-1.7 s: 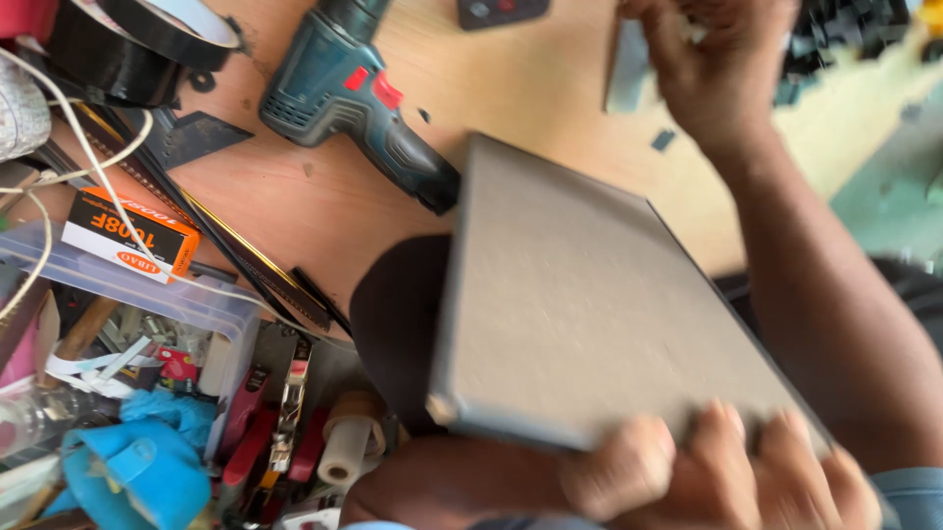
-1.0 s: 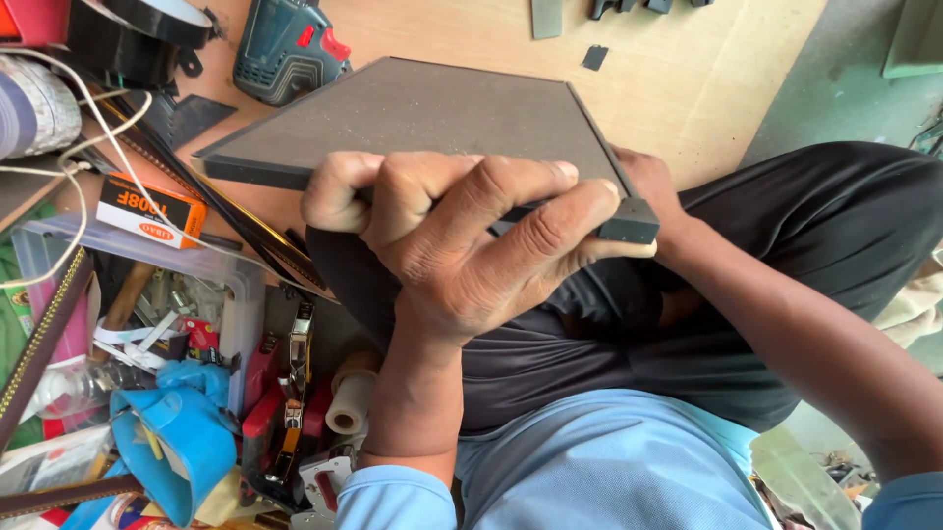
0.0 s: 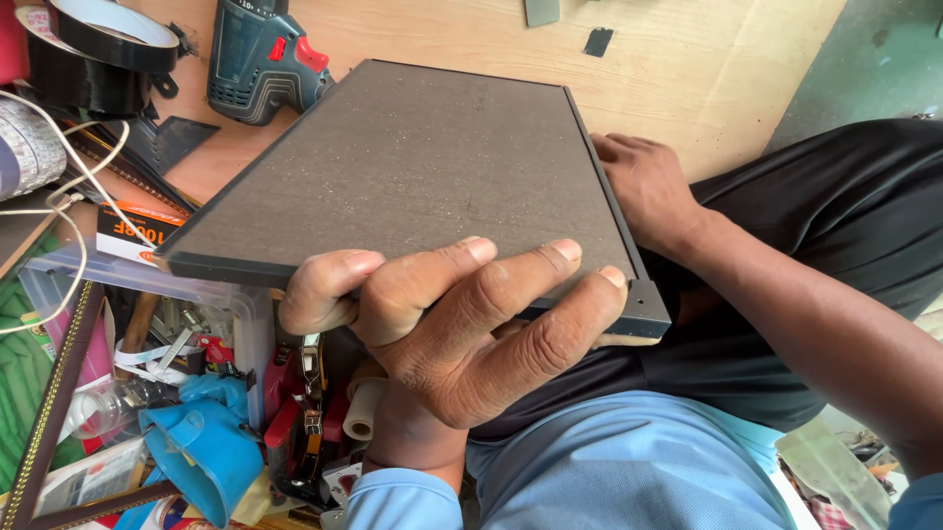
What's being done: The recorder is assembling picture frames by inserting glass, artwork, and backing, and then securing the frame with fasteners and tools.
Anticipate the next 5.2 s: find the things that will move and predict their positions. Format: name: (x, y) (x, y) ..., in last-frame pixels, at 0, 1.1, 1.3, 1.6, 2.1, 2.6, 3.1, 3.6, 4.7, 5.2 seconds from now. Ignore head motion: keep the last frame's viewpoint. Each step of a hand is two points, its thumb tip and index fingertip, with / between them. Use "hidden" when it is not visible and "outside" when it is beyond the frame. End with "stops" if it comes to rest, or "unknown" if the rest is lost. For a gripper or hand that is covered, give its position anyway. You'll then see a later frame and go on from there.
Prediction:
black-edged picture frame with brown backing: (427, 169) (476, 303) (469, 303) (479, 309) (495, 299) (485, 280) (482, 267) (496, 302) (496, 307) (463, 308)
wooden-handled hammer: hidden hidden hidden hidden hidden hidden hidden hidden (907, 354) (915, 304)
small metal nail: hidden hidden hidden hidden (721, 369) (680, 353) (664, 342) (693, 366) (701, 360) (687, 366)
left hand: (606, 289)/(617, 290) (679, 359)/(659, 329) (662, 362)/(642, 328) (702, 397)/(613, 331) (691, 389)/(646, 348) (684, 373)/(640, 322) (676, 342)/(651, 304) (696, 360)/(656, 338) (722, 363)/(657, 338) (713, 395)/(643, 356)
right hand: (579, 191)/(576, 160) (743, 155)/(744, 141) (803, 161)/(796, 152) (852, 225)/(843, 211) (763, 379)/(779, 373) (705, 374)/(708, 358) (678, 349)/(686, 345) (778, 349)/(802, 328) outside outside

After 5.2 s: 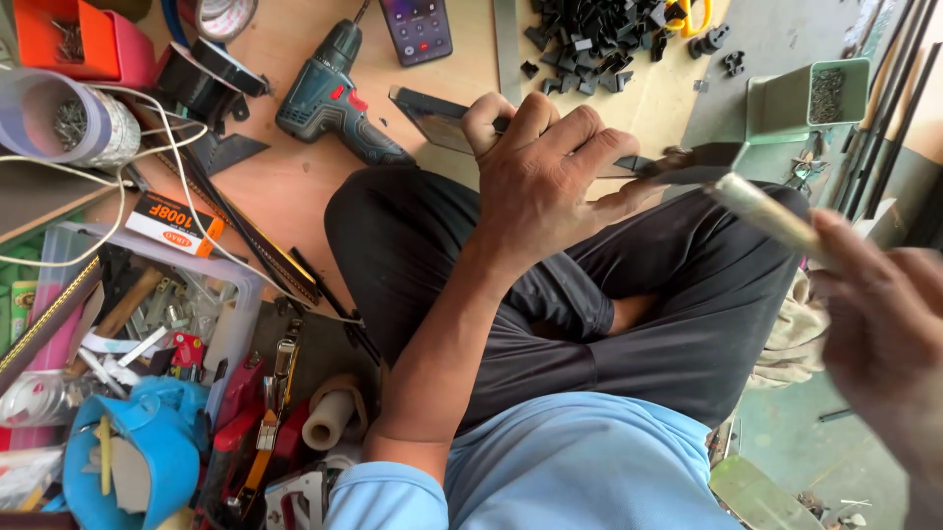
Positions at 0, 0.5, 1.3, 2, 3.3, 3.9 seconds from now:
black-edged picture frame with brown backing: (519, 135) (525, 143) (672, 111) (682, 93) (675, 111) (577, 115)
wooden-handled hammer: (781, 224) (781, 272) (782, 341) (782, 341) (782, 341) hidden
left hand: (669, 182)/(628, 150) (659, 188)/(622, 152) (547, 140)/(532, 119) (561, 125)/(549, 98) (560, 116)/(560, 114) (560, 124)/(559, 105)
right hand: (824, 277)/(816, 219) (919, 316)/(915, 303) (883, 133)/(878, 129) (861, 111)/(851, 100) (839, 120)/(841, 111) (605, 109)/(598, 116)

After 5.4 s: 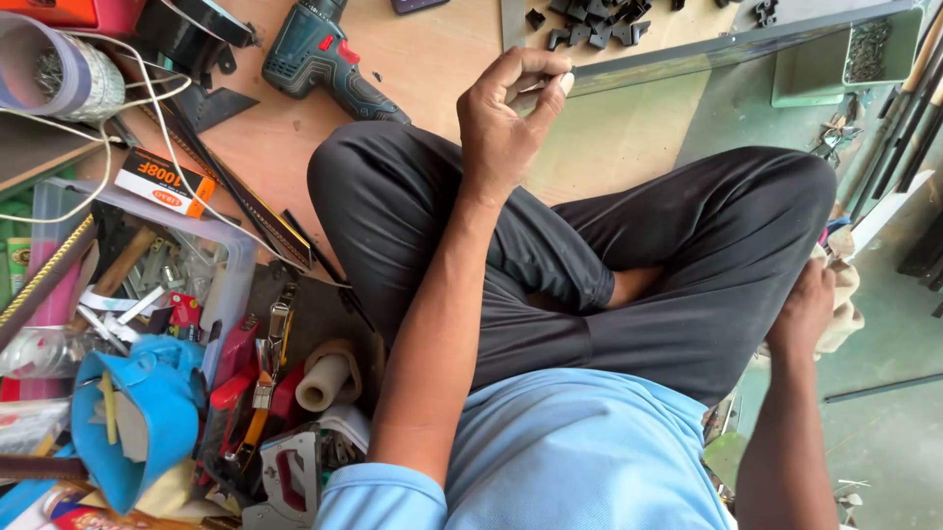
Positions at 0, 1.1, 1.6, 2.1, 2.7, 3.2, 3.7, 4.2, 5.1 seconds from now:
black-edged picture frame with brown backing: (729, 52) (705, 57) (666, 59) (712, 53) (516, 92) (485, 82) (473, 77) (474, 79) (484, 77)
wooden-handled hammer: hidden (679, 130) (771, 129) (850, 203) hidden hidden hidden hidden hidden
black plastic corner cap: hidden hidden hidden hidden hidden hidden (647, 91) (635, 110) (638, 98)
left hand: (563, 79)/(561, 67) (568, 79)/(565, 71) (561, 74)/(559, 52) (584, 79)/(577, 55) (475, 74)/(476, 56) (646, 132)/(602, 86) (646, 115)/(597, 87) (640, 126)/(603, 86) (650, 112)/(618, 59)
right hand: (785, 274)/(797, 273) (710, 166)/(712, 128) (767, 173)/(756, 103) (828, 236)/(850, 228) (822, 160)/(824, 134) (672, 23)/(683, 8) (652, 89)/(673, 56) (649, 114)/(647, 97) (492, 1)/outside

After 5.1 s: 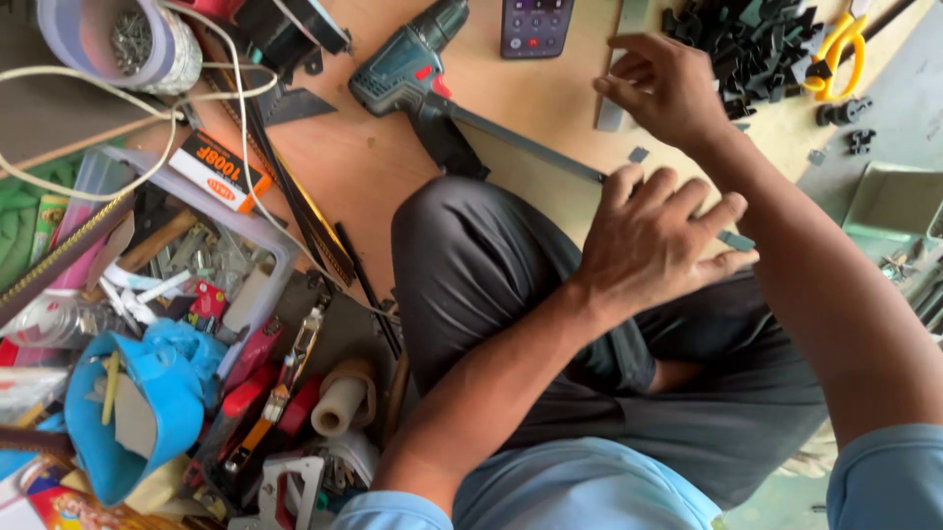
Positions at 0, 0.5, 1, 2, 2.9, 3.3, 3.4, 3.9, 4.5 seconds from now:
black-edged picture frame with brown backing: (582, 172) (577, 166) (599, 169) (573, 184) (565, 176) (556, 172) (557, 170) (559, 168) (566, 171)
black plastic corner cap: (741, 243) (746, 231) (774, 247) (731, 253) (732, 254) (717, 244) (718, 242) (717, 245) (733, 253)
left hand: (749, 259)/(730, 199) (721, 220)/(725, 216) (739, 234)/(766, 226) (698, 235)/(723, 233) (747, 277)/(712, 230) (737, 262)/(724, 224) (735, 257)/(724, 226) (730, 256)/(727, 234) (735, 266)/(724, 235)
right hand: (599, 85)/(614, 45) (541, 62)/(570, 20) (765, 104)/(775, 56) outside (760, 251)/(764, 253) (739, 251)/(743, 246) (739, 249)/(745, 246) (739, 251)/(747, 250) (716, 164)/(722, 148)

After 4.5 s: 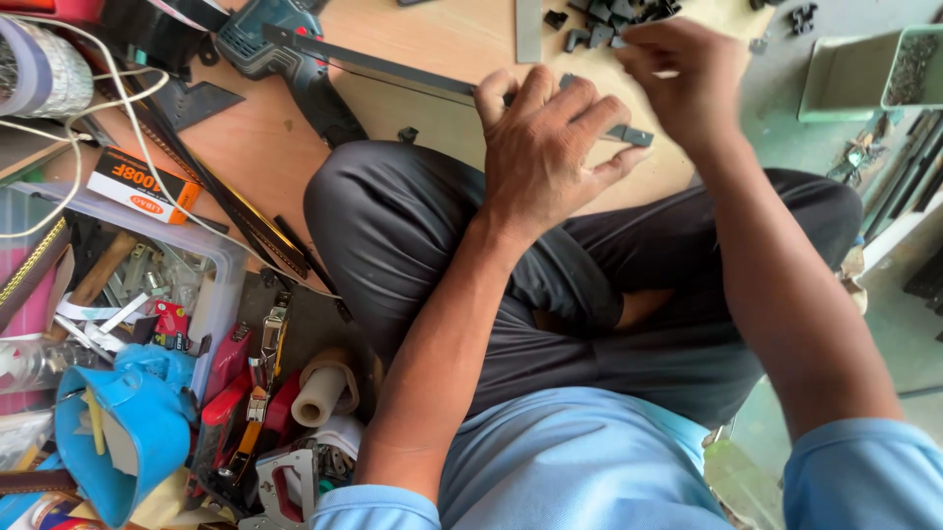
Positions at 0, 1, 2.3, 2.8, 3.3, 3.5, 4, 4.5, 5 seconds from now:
black-edged picture frame with brown backing: (454, 88) (463, 112) (491, 125) (484, 122) (452, 112) (465, 105) (437, 109) (481, 106) (725, 204)
wooden-handled hammer: hidden hidden hidden (897, 262) (807, 233) (878, 237) (674, 298) (626, 330) (683, 357)
black plastic corner cap: (638, 137) (639, 153) (663, 166) (652, 158) (640, 152) (642, 146) (613, 141) (656, 146) (548, 194)
small metal nail: (642, 137) (644, 151) hidden (658, 157) (645, 151) (647, 147) hidden hidden hidden
left hand: (645, 150)/(624, 119) (646, 158)/(615, 138) (664, 175)/(650, 148) (668, 174)/(638, 148) (658, 167)/(627, 137) (657, 164)/(624, 135) (631, 155)/(610, 113) (620, 131)/(642, 119) (615, 208)/(587, 184)
right hand: (621, 51)/(624, 33) (437, 6)/outside (893, 297)/(898, 277) (882, 294)/(907, 276) (798, 287)/(798, 272) (841, 296)/(869, 254) (700, 325)/(702, 307) (612, 342)/(623, 320) outside

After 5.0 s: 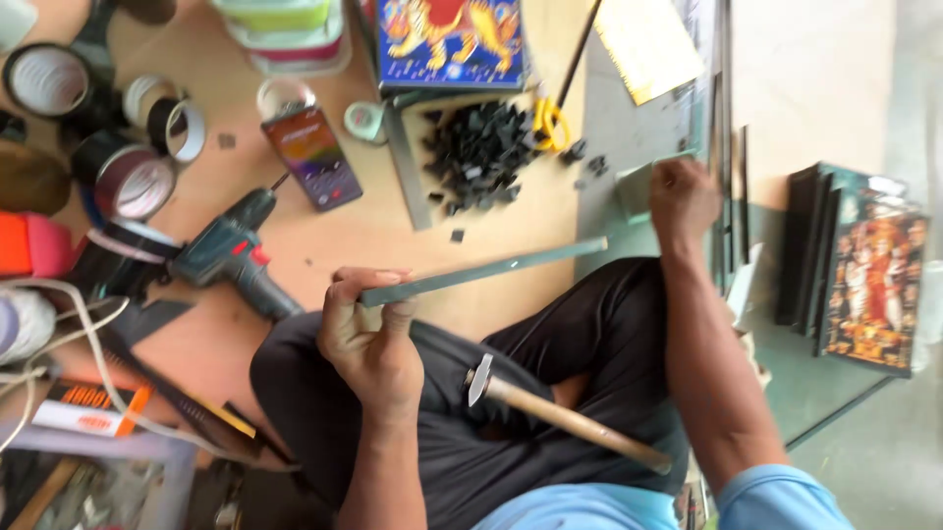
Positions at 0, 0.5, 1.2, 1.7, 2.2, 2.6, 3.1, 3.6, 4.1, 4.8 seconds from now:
black-edged picture frame with brown backing: (489, 269) (538, 260) (553, 252) (554, 241) (543, 238) (534, 246) (528, 245) (520, 250) (565, 248) (538, 253)
wooden-handled hammer: (572, 423) (572, 423) (572, 423) (572, 423) (572, 423) (572, 423) (572, 423) (572, 423) (443, 356) (571, 390)
black plastic corner cap: (374, 296) (441, 276) (464, 262) (465, 264) (454, 258) (456, 262) hidden hidden hidden hidden
small metal nail: hidden hidden hidden hidden hidden (456, 256) (454, 249) (452, 259) (477, 258) (463, 251)
left hand: (422, 292)/(401, 282) (463, 279)/(452, 272) (464, 267)/(453, 256) (466, 269)/(489, 259) (462, 265)/(445, 248) (455, 273)/(449, 251) (453, 265)/(450, 251) (453, 266)/(450, 265) (474, 265)/(471, 261) (458, 256)/(459, 255)
right hand: (661, 170)/(663, 168) (648, 168)/(658, 162) (671, 165)/(675, 164) (690, 152)/(695, 161) unknown

